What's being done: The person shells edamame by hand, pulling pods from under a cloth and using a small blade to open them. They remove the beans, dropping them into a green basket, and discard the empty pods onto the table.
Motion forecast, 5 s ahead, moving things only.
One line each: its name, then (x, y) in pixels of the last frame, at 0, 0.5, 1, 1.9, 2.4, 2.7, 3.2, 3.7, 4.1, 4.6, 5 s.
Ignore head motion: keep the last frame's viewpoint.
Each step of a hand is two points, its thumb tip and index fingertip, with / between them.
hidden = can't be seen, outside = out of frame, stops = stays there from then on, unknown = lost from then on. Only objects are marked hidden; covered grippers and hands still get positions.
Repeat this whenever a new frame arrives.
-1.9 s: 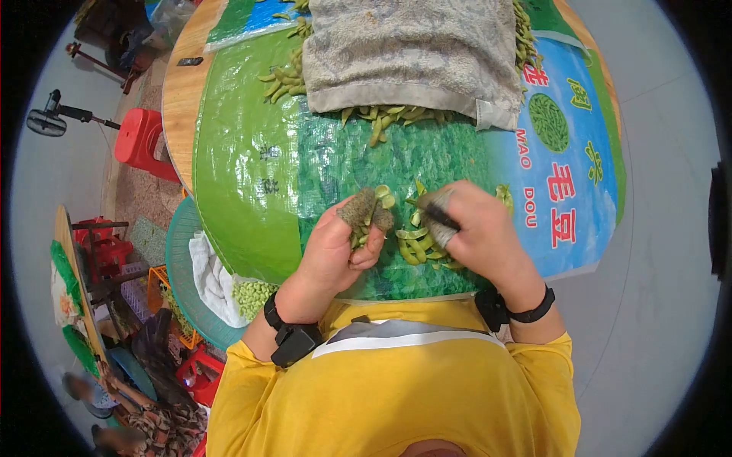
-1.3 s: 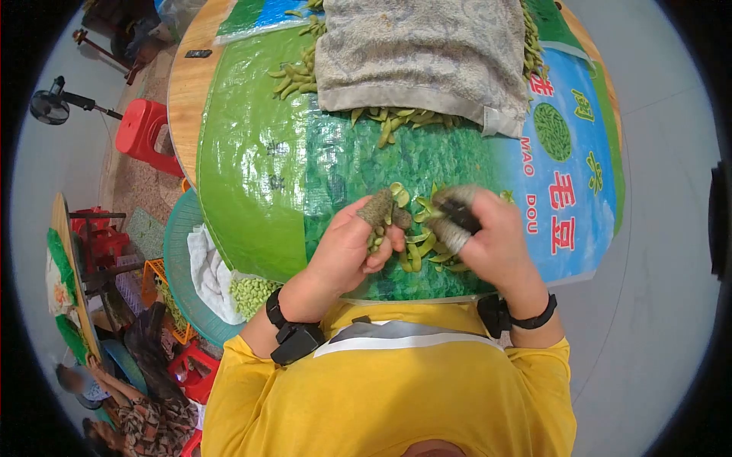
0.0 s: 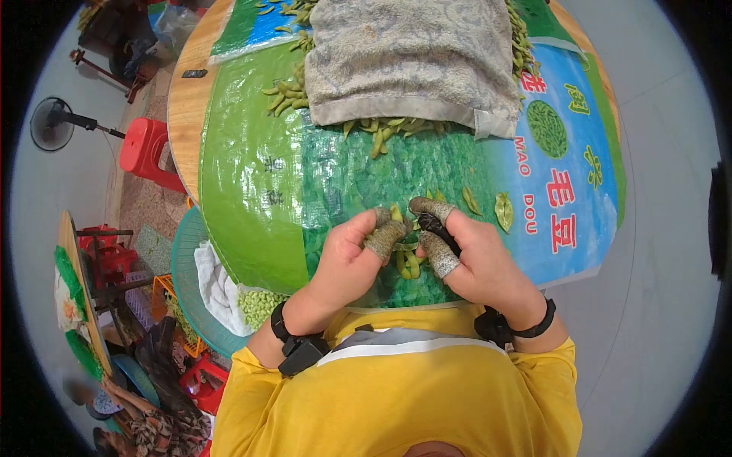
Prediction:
small black blade tool: (438, 231) (422, 229) (452, 219) (443, 208) (431, 210) (431, 208) (395, 207) (334, 206) (366, 218) (384, 161) (416, 189)
handful of shelled beans: hidden hidden hidden hidden hidden hidden (303, 237) (300, 246) (314, 239) (319, 249) (342, 232)
green edamame pod: (396, 215) (400, 222) (416, 230) (411, 239) (406, 242) (404, 240) (363, 208) hidden hidden hidden hidden
left hand: (396, 229)/(405, 222) (389, 240)/(391, 234) (406, 248)/(411, 254) (398, 231)/(405, 242) (395, 229)/(398, 239) (389, 224)/(398, 234) (294, 192)/(316, 211) (279, 208)/(309, 225) (306, 201)/(326, 222) (318, 209)/(337, 213) (384, 231)/(371, 225)
right hand: (428, 251)/(422, 208) (420, 249)/(396, 219) (430, 236)/(423, 217) (414, 225)/(411, 226) (410, 226)/(408, 229) (412, 219)/(409, 226) (395, 216)/(395, 203) (332, 219)/(329, 198) (369, 211)/(373, 196) (386, 166)/(376, 149) (393, 207)/(388, 199)

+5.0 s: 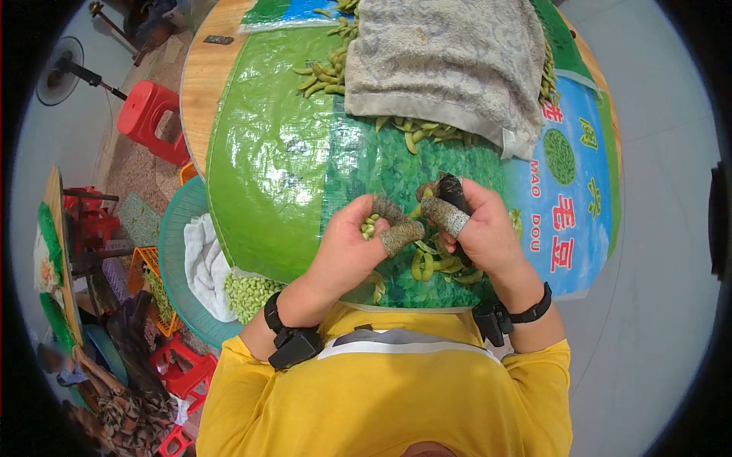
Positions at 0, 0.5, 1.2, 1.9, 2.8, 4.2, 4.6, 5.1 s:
small black blade tool: (452, 194) (445, 217) (436, 228) (432, 227) (436, 221) (441, 217) (437, 219) (450, 213)
handful of shelled beans: (369, 226) (383, 235) (378, 234) (373, 233) hidden (387, 239) (387, 242) (374, 257)
green edamame pod: (416, 213) (419, 214) (410, 214) (412, 224) (411, 229) (412, 214) (409, 218) (430, 210)
left hand: (414, 230)/(399, 222) (404, 238)/(416, 231) (402, 235)/(407, 227) (400, 233)/(403, 234) (398, 220)/(412, 220) (412, 234)/(416, 233) (414, 242)/(421, 242) (392, 233)/(400, 247)
right hand: (429, 208)/(422, 200) (427, 233)/(420, 212) (427, 245)/(416, 206) (433, 236)/(410, 213) (430, 237)/(412, 210) (424, 232)/(420, 234) (420, 239)/(420, 237) (436, 232)/(431, 238)

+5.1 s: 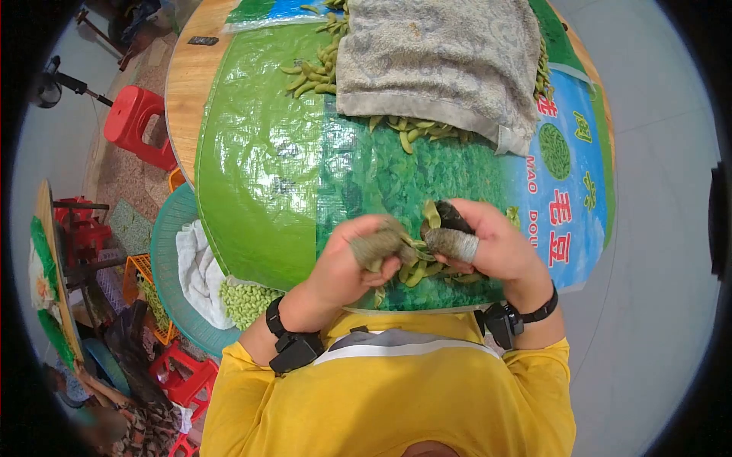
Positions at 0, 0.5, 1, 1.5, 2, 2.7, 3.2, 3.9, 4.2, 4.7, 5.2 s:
small black blade tool: (452, 217) (415, 148) (462, 200) (452, 231) (449, 229) (444, 246) (454, 221) (452, 231) (458, 223) (433, 142) (446, 222)
handful of shelled beans: (375, 265) (367, 257) (376, 244) (384, 233) (383, 236) (387, 236) (375, 229) (380, 249) (382, 257) (379, 260) (382, 243)
green edamame pod: (405, 142) (404, 141) (426, 226) (419, 214) (417, 215) (405, 223) (410, 212) (418, 219) (427, 223) hidden hidden
green edamame pod: hidden hidden (418, 143) (418, 143) (418, 143) (418, 143) (418, 143) (418, 143) (418, 143) (412, 140) (406, 197)
left hand: (393, 240)/(401, 253) (371, 212)/(392, 225) (410, 223)/(424, 230) (416, 230)/(419, 232) (411, 233)/(411, 229) (423, 231)/(426, 226) (404, 220)/(417, 213) (423, 235)/(424, 238) (395, 224)/(411, 231) (383, 223)/(406, 231) (403, 213)/(416, 205)
right hand: (438, 238)/(433, 243) (418, 158)/(429, 149) (439, 225)/(436, 215) (448, 249)/(431, 209) (446, 241)/(424, 201) (437, 256)/(418, 220) (438, 237)/(430, 206) (434, 244)/(442, 230) (441, 237)/(441, 246) (430, 153)/(441, 146) (430, 238)/(432, 210)

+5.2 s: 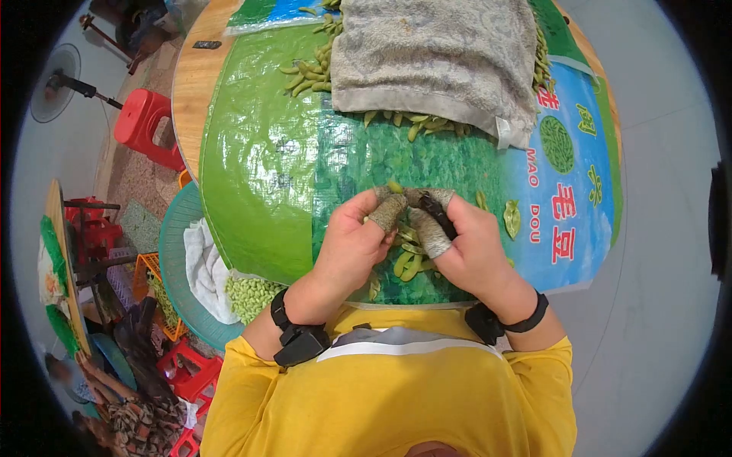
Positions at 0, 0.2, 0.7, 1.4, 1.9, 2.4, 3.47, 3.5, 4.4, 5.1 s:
small black blade tool: (437, 214) (438, 220) (439, 226) (435, 222) (433, 226) (445, 238) (562, 274) (565, 281) (507, 259) (456, 169)
green edamame pod: (396, 189) (407, 202) (411, 210) (411, 218) (418, 220) (405, 231) hidden hidden hidden hidden
left hand: (394, 204)/(407, 197) (403, 217)/(415, 215) (400, 230)/(409, 219) (395, 225)/(408, 221) (412, 219)/(423, 218) (356, 198)/(377, 196) (238, 278)/(245, 273) (239, 280)/(245, 274) (247, 273)/(247, 267) (217, 269)/(219, 268)
right hand: (421, 229)/(423, 201) (429, 235)/(425, 194) (432, 243)/(417, 197) (434, 233)/(408, 207) (423, 244)/(402, 212) (446, 244)/(433, 207) (555, 286)/(569, 269) (559, 294)/(572, 276) (506, 268)/(508, 244) (439, 177)/(445, 164)

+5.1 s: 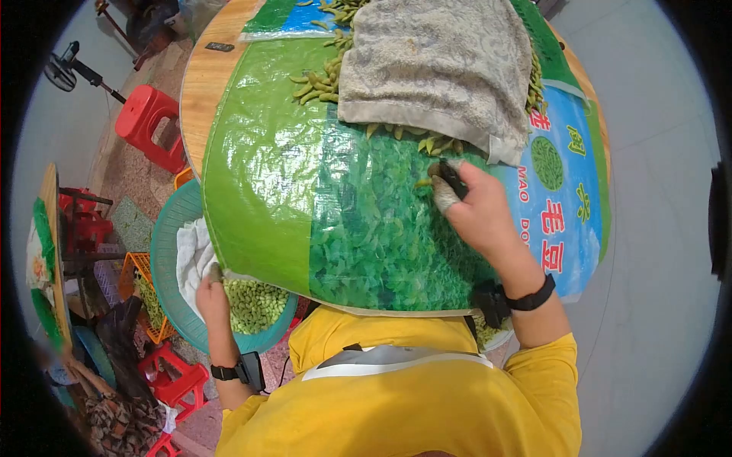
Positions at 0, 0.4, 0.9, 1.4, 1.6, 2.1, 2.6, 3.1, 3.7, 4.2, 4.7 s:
small black blade tool: (452, 179) (466, 223) (469, 254) (464, 244) (460, 241) (469, 255) (454, 251) (451, 269) (439, 240) (451, 185) (383, 139)
green edamame pod: (424, 183) (427, 253) (437, 227) (440, 226) (437, 228) (443, 247) (431, 240) (431, 244) (428, 229) (416, 267) (416, 267)
left hand: (210, 269)/(212, 269) (392, 239)/(406, 239) (439, 250)/(438, 247) (433, 248)/(430, 242) (427, 248)/(423, 241) (442, 271)/(439, 265) (424, 255)/(419, 244) (432, 248)/(428, 249) (424, 234)/(430, 235) (412, 246)/(419, 243) (414, 243)/(403, 239)
right hand: (436, 187)/(442, 175) (447, 238)/(433, 232) (466, 266)/(456, 233) (459, 256)/(447, 222) (451, 248)/(440, 215) (462, 253)/(452, 222) (449, 264)/(434, 232) (449, 269)/(442, 237) (440, 255)/(436, 219) (449, 197)/(452, 179) (392, 155)/(397, 143)

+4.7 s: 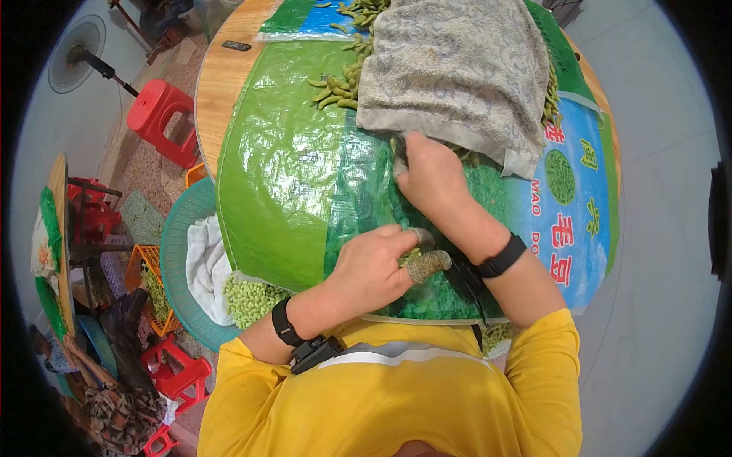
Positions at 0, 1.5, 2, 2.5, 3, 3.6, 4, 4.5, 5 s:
small black blade tool: (401, 149) (456, 254) (468, 267) (470, 259) (475, 249) (478, 274) (469, 250) (470, 250) (466, 260)
green edamame pod: hidden (433, 238) (440, 245) (447, 244) (460, 244) (450, 258) (452, 242) (450, 250) hidden
left hand: (429, 255)/(418, 250) (426, 256)/(424, 253) (452, 262)/(451, 258) (427, 260)/(434, 249) (450, 253)/(451, 260) (462, 258)/(451, 265) (441, 248)/(444, 254) (443, 244)/(447, 216) (438, 254)/(438, 253)
right hand: (410, 166)/(415, 153) (451, 264)/(443, 229) (455, 272)/(441, 240) (463, 272)/(450, 235) (470, 263)/(450, 239) (464, 278)/(450, 250) (461, 258)/(449, 229) (450, 266)/(449, 246) (458, 269)/(467, 256)

